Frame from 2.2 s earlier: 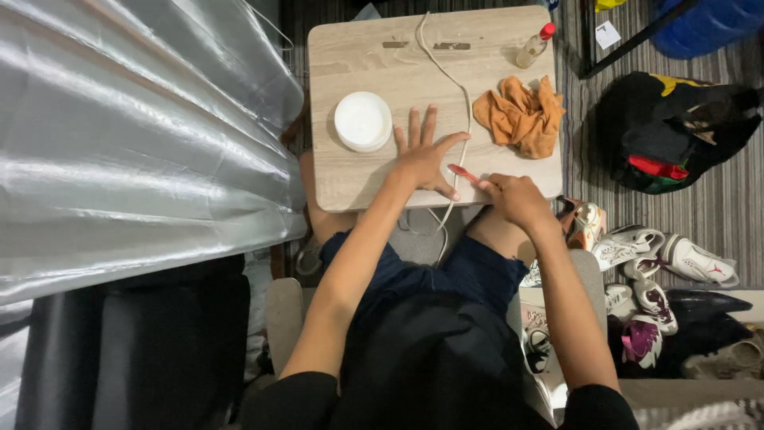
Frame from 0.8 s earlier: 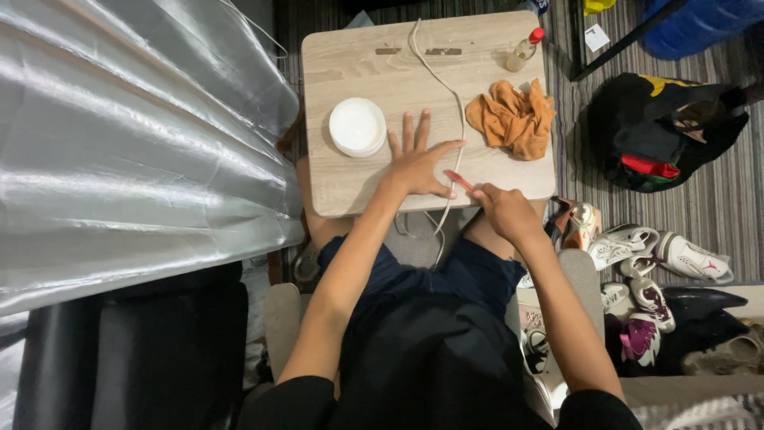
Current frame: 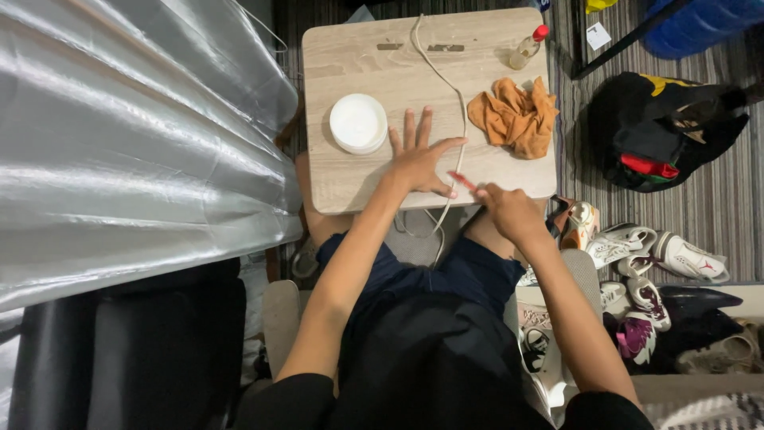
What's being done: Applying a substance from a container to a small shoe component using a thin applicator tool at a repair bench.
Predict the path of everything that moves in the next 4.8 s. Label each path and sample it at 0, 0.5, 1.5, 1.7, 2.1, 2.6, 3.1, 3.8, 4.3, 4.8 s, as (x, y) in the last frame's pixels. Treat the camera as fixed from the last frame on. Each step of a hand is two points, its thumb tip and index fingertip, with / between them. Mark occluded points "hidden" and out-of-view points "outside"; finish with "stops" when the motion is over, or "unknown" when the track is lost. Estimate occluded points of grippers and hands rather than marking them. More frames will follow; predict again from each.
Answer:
red toothbrush: (474, 188) (472, 198) (484, 164) (485, 170) (481, 169) (477, 186) (479, 184) (483, 165) (482, 168) (472, 198)
right hand: (480, 192)/(487, 195) (476, 202)/(485, 206) (490, 170)/(500, 179) (492, 176)/(501, 186) (490, 175)/(499, 181) (485, 192)/(495, 195) (486, 192)/(495, 197) (489, 171)/(498, 177) (490, 175)/(496, 182) (475, 204)/(485, 207)

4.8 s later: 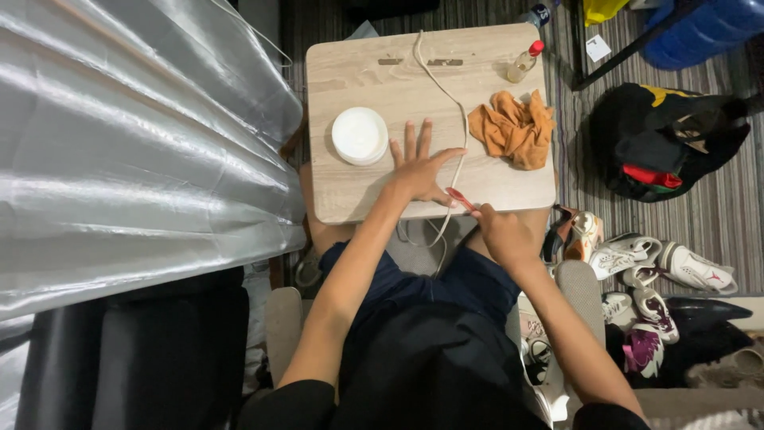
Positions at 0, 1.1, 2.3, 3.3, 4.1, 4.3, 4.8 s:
red toothbrush: (472, 208) (417, 109) stops
orange cloth: (513, 129) (513, 129) (470, 153) (466, 196) (470, 174) (468, 193) (452, 195)
left hand: (452, 207)/(464, 149) (439, 203)/(444, 144) (446, 152)/(461, 151) (444, 154)/(462, 150) (446, 153)/(465, 151) (441, 150)/(462, 150) (440, 153)/(464, 151)
right hand: (475, 213)/(485, 217) (426, 117)/(425, 106) (470, 169)/(467, 155) (455, 218)/(449, 195) (454, 196)/(455, 170) (445, 212)/(448, 184) (449, 220)/(449, 193)

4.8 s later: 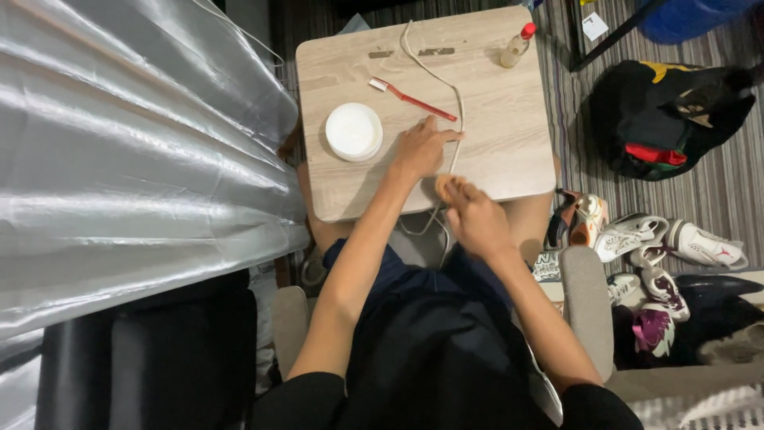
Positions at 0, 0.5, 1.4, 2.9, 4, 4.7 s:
orange cloth: (450, 186) (458, 164) (456, 156) (453, 259) (470, 250) (473, 205)
white shoelace: (455, 160) (455, 160) (455, 160) (452, 197) (444, 193) (447, 173)
left hand: (436, 145)/(460, 141) (446, 148)/(463, 140) (439, 148)/(462, 140) (455, 237)/(458, 213) (463, 228)/(467, 237) (473, 210)/(450, 218)
right hand: (449, 211)/(447, 184) (450, 189)/(452, 160) (456, 182)/(454, 149) (453, 251)/(460, 243) (483, 234)/(477, 209) (479, 202)/(475, 188)

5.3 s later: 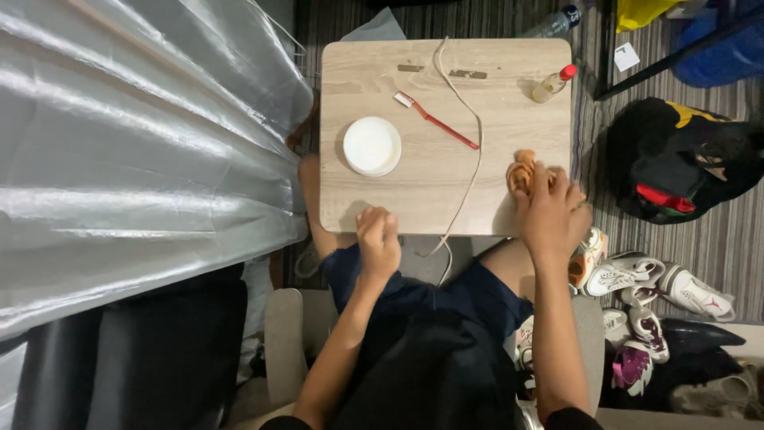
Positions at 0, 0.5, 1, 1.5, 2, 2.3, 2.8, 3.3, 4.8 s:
orange cloth: (523, 177) (545, 192) stops
white shoelace: (466, 196) (466, 190) (469, 199) (494, 234) (491, 242) (490, 244) (479, 248) (480, 246) (501, 216)
left hand: (392, 214)/(392, 233) (442, 210)/(447, 212) (481, 208)/(477, 216) (502, 238)/(504, 244) (501, 244)/(503, 254) (496, 246)/(499, 263) (483, 263)/(487, 279) (488, 258)/(483, 274) (533, 169)/(539, 184)
right hand: (518, 195)/(539, 169) (454, 203)/(469, 199) (476, 222)/(478, 222) (488, 271)/(505, 277) (481, 291)/(502, 301) (478, 302)/(499, 317) (458, 315)/(477, 324) (486, 254)/(471, 243) (485, 241)/(484, 239)

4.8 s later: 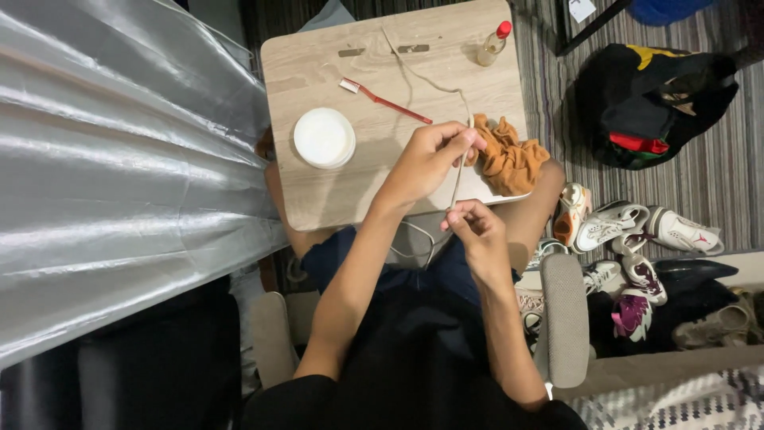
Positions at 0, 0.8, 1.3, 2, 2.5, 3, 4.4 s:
white shoelace: (457, 185) (433, 163) (440, 165) (429, 194) (434, 188) (430, 186) (428, 185)
left hand: (475, 133)/(484, 146) (426, 27)/(431, 35) outside (401, 42)/(389, 41) (437, 192)/(436, 203) (427, 176)/(429, 179) (423, 160)/(418, 157)
right hand: (449, 213)/(447, 211) (436, 177)/(433, 180) (443, 173)/(439, 176) (435, 206)/(432, 211) (438, 204)/(434, 204) (435, 200)/(431, 203) (445, 209)/(453, 208)

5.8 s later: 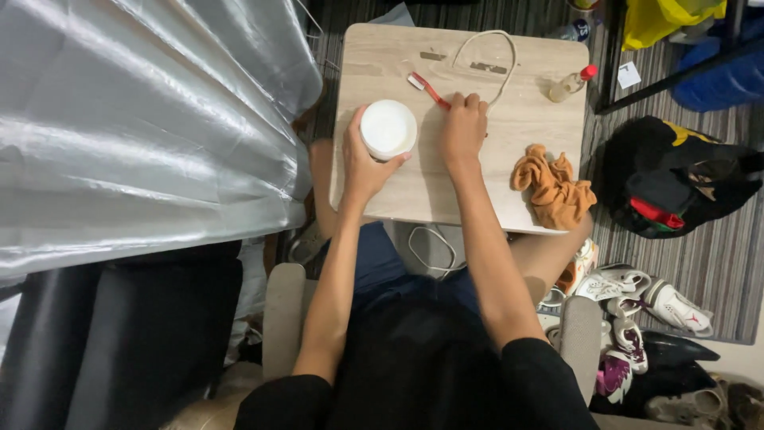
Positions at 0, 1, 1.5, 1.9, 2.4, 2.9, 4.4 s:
red toothbrush: (445, 105) (435, 225) (438, 237) (458, 237) (434, 267) (447, 259) (513, 258)
white plastic bowl: (388, 128) (387, 188) (411, 207) (422, 215) (426, 225) (421, 227) (391, 118)
left hand: (408, 160)/(360, 107) (367, 187)/(376, 154) (384, 198)/(414, 170) (390, 200)/(425, 179) (391, 204)/(430, 191) (392, 211)/(422, 185) (412, 137)/(362, 106)
right hand: (454, 115)/(455, 104) (438, 236)/(437, 230) (441, 252)/(442, 235) (456, 256)/(458, 241) (444, 280)/(444, 271) (451, 283)/(450, 275) (511, 278)/(511, 263)

